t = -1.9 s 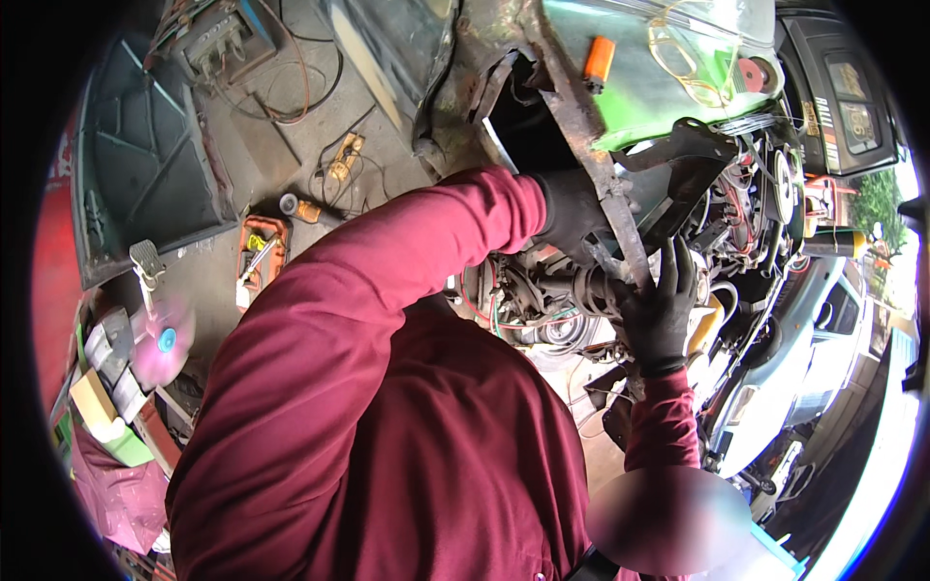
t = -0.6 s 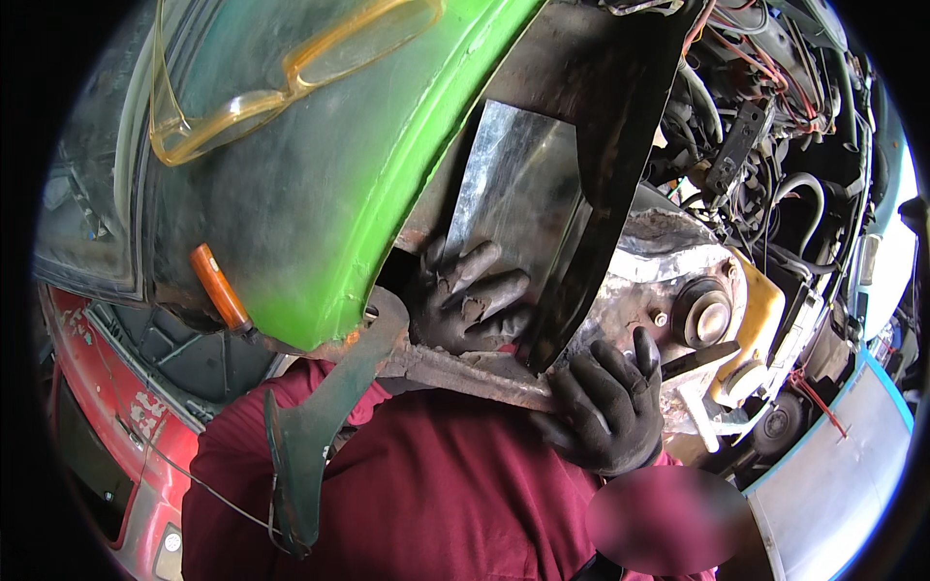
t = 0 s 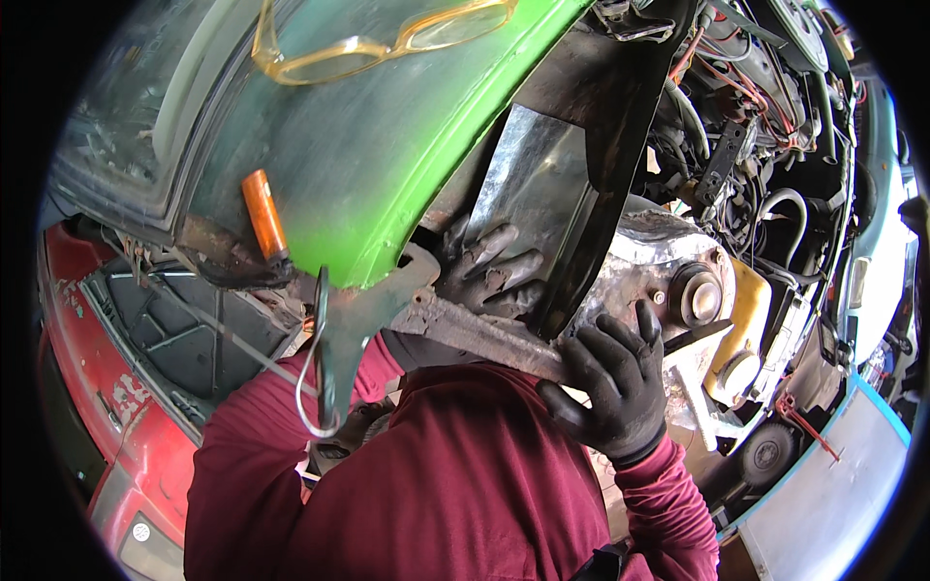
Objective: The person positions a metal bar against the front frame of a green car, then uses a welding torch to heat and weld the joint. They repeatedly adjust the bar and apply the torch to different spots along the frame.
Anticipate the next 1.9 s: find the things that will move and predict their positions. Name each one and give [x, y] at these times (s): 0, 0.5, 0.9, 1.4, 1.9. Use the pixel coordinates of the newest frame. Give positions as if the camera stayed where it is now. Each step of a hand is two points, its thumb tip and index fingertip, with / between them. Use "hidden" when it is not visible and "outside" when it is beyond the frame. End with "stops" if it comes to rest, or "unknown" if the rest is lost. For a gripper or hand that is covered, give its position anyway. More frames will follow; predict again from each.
shiny sheet metal plate: [532, 189] [532, 184] [521, 186] [507, 188] [493, 190]
left hand: [517, 334]/[531, 294] [515, 322]/[544, 269] [501, 283]/[520, 249] [469, 265]/[469, 222] [468, 274]/[467, 234]
right hand: [549, 385]/[568, 340] [565, 369]/[577, 346] [570, 455]/[574, 446] [556, 444]/[557, 434] [497, 454]/[492, 444]

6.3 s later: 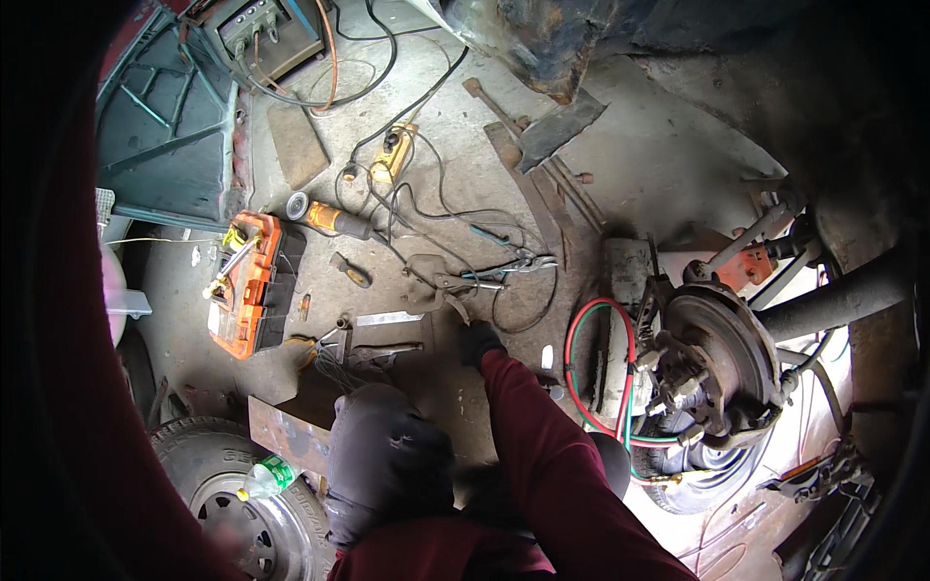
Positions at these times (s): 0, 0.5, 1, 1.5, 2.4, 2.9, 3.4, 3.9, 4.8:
locking C-clamp pliers: [443, 288] [333, 291] [292, 279] [419, 343] hidden hidden hidden hidden hidden
right hand: [455, 330]/[462, 327] [379, 312]/[371, 325] [316, 312]/[321, 301] [426, 424]/[438, 395] unknown

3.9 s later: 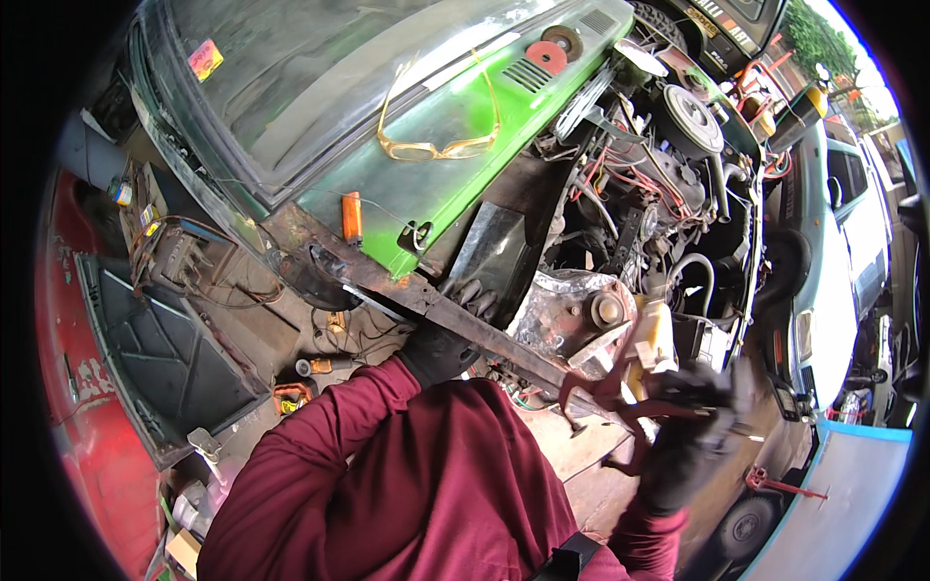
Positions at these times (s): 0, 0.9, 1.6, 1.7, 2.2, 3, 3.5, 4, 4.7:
locking C-clamp pliers: [628, 395] [579, 247] [619, 358] [615, 359] [603, 363] [605, 368] [705, 334] [652, 317] [605, 307]
shiny sheet metal plate: [488, 250] [487, 254] [490, 255] [488, 254] [487, 253] [489, 253] [500, 249] [507, 246] [505, 267]
left hand: [482, 346]/[494, 316] [486, 348]/[497, 307] [481, 350]/[492, 311] [479, 348]/[491, 315] [474, 345]/[488, 322] [484, 344]/[495, 310] [491, 350]/[498, 322] [496, 348]/[506, 311] [503, 351]/[512, 310]
right hand: [733, 417]/[732, 366] [638, 231]/[676, 184] [648, 376]/[677, 343] [643, 388]/[674, 357] [629, 408]/[674, 377] [630, 383]/[636, 333] [718, 351]/[725, 297] [661, 385]/[666, 365] [627, 322]/[614, 301]

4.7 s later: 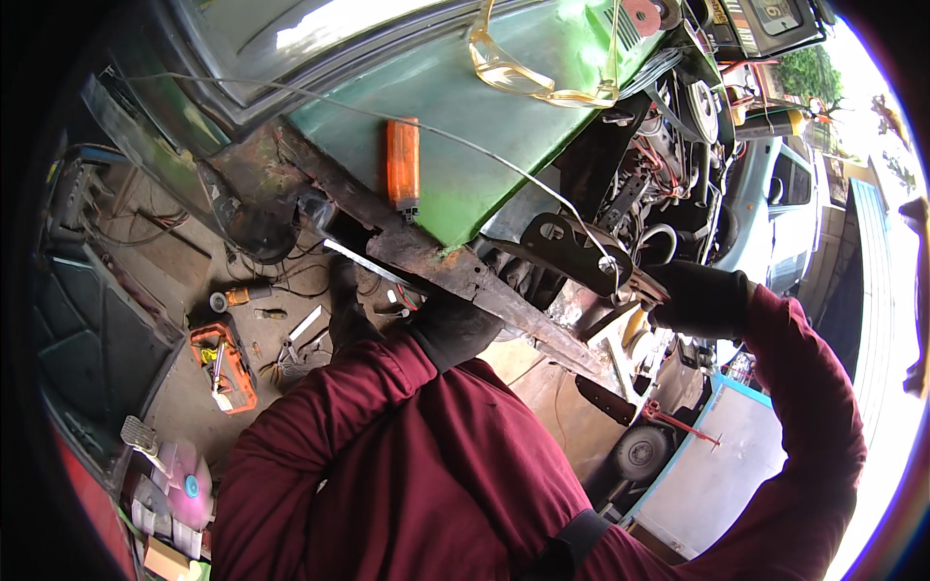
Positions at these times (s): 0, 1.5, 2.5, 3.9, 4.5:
locking C-clamp pliers: [634, 293] [591, 304] [584, 323] [565, 318] [564, 313]
shiny sheet metal plate: [516, 218] [543, 210] [557, 221] [556, 215] [531, 202]
left hand: [503, 312]/[521, 269] [485, 312]/[516, 267] [489, 305]/[516, 291] [489, 300]/[523, 289] [483, 319]/[508, 280]
right hand: [657, 316]/[640, 288] [616, 384]/[623, 348] [607, 403]/[592, 429] [574, 413]/[553, 436] [578, 390]/[596, 314]

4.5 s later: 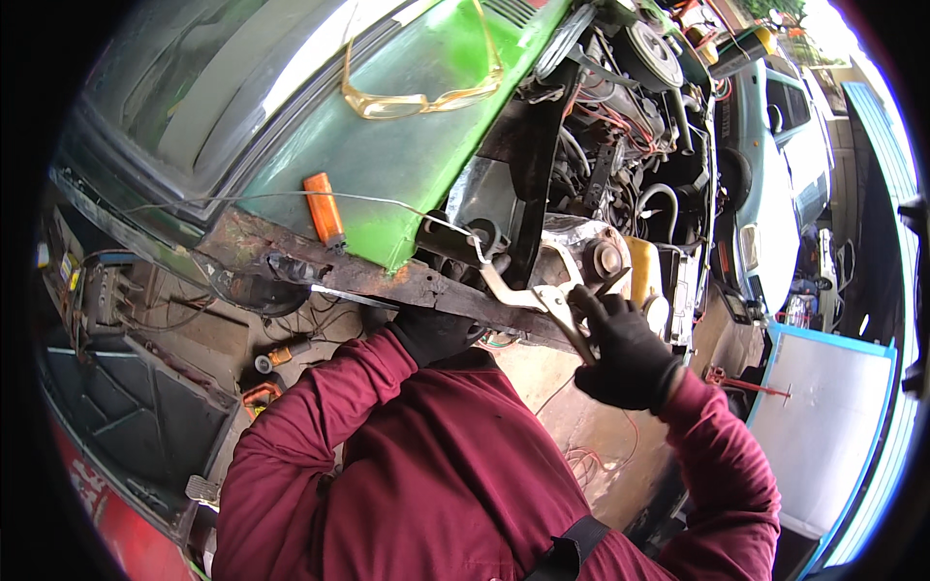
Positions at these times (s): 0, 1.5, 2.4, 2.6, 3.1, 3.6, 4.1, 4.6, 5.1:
locking C-clamp pliers: [549, 299] [581, 222] [574, 218] [568, 218] [620, 198] [624, 197] [616, 192] [623, 181] [572, 188]
shiny sheet metal plate: [482, 203] [487, 244] [477, 241] stops
left hand: [483, 325]/[497, 282] [497, 317]/[498, 301] [471, 351]/[472, 306] [531, 394]/[538, 342] [622, 225]/[584, 181] [621, 219]/[599, 180] [615, 214]/[590, 161] [601, 180]/[581, 131] [604, 169]/[589, 139]
right hand: [582, 373]/[583, 292] [622, 243]/[643, 234] [603, 237]/[641, 235] [582, 216]/[620, 222] [621, 183]/[612, 167] [633, 191]/[608, 181] [666, 178]/[634, 157] [660, 242]/[635, 219] [615, 388]/[636, 359]

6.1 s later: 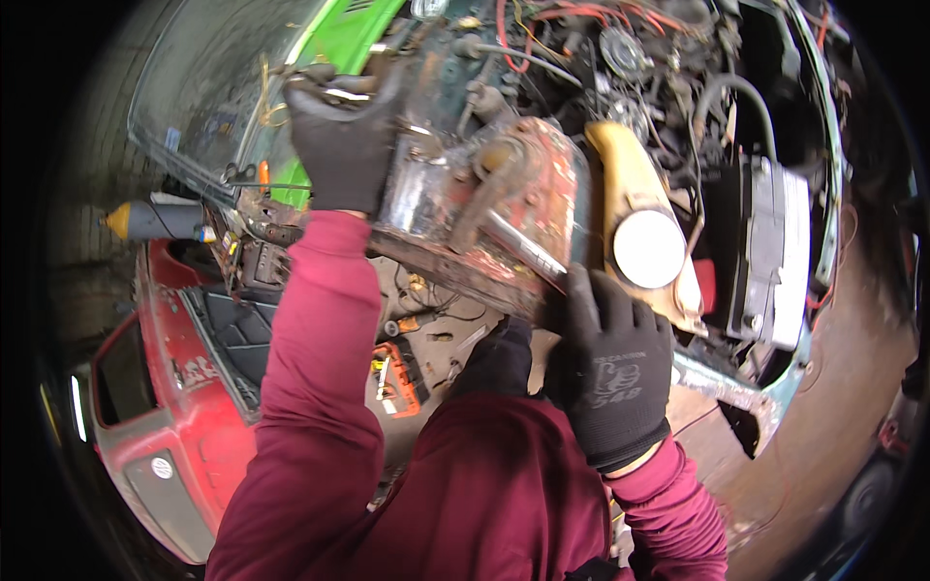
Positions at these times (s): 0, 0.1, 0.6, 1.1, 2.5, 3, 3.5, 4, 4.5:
locking C-clamp pliers: [356, 92] [352, 91] [374, 127] [412, 127] [427, 23] [394, 35] [433, 33] [414, 42] [402, 122]
metal-handled hammer: [530, 254] [526, 248] [676, 122] [462, 60] hidden hidden hidden [353, 93] outside
left hand: [402, 75]/[344, 71] [407, 78]/[346, 73] [455, 93]/[387, 60] [436, 81]/[422, 56] [448, 61]/[426, 25] [418, 70]/[404, 32] [443, 63]/[446, 43] [424, 64]/[416, 50] [476, 101]/[402, 41]
right hand: [574, 338]/[582, 269] [576, 338]/[585, 266] [727, 253]/[726, 183] [474, 35]/[478, 33] [320, 108]/[313, 121] [330, 110]/[328, 123] [327, 107]/[329, 117] [327, 52]/[335, 68] outside

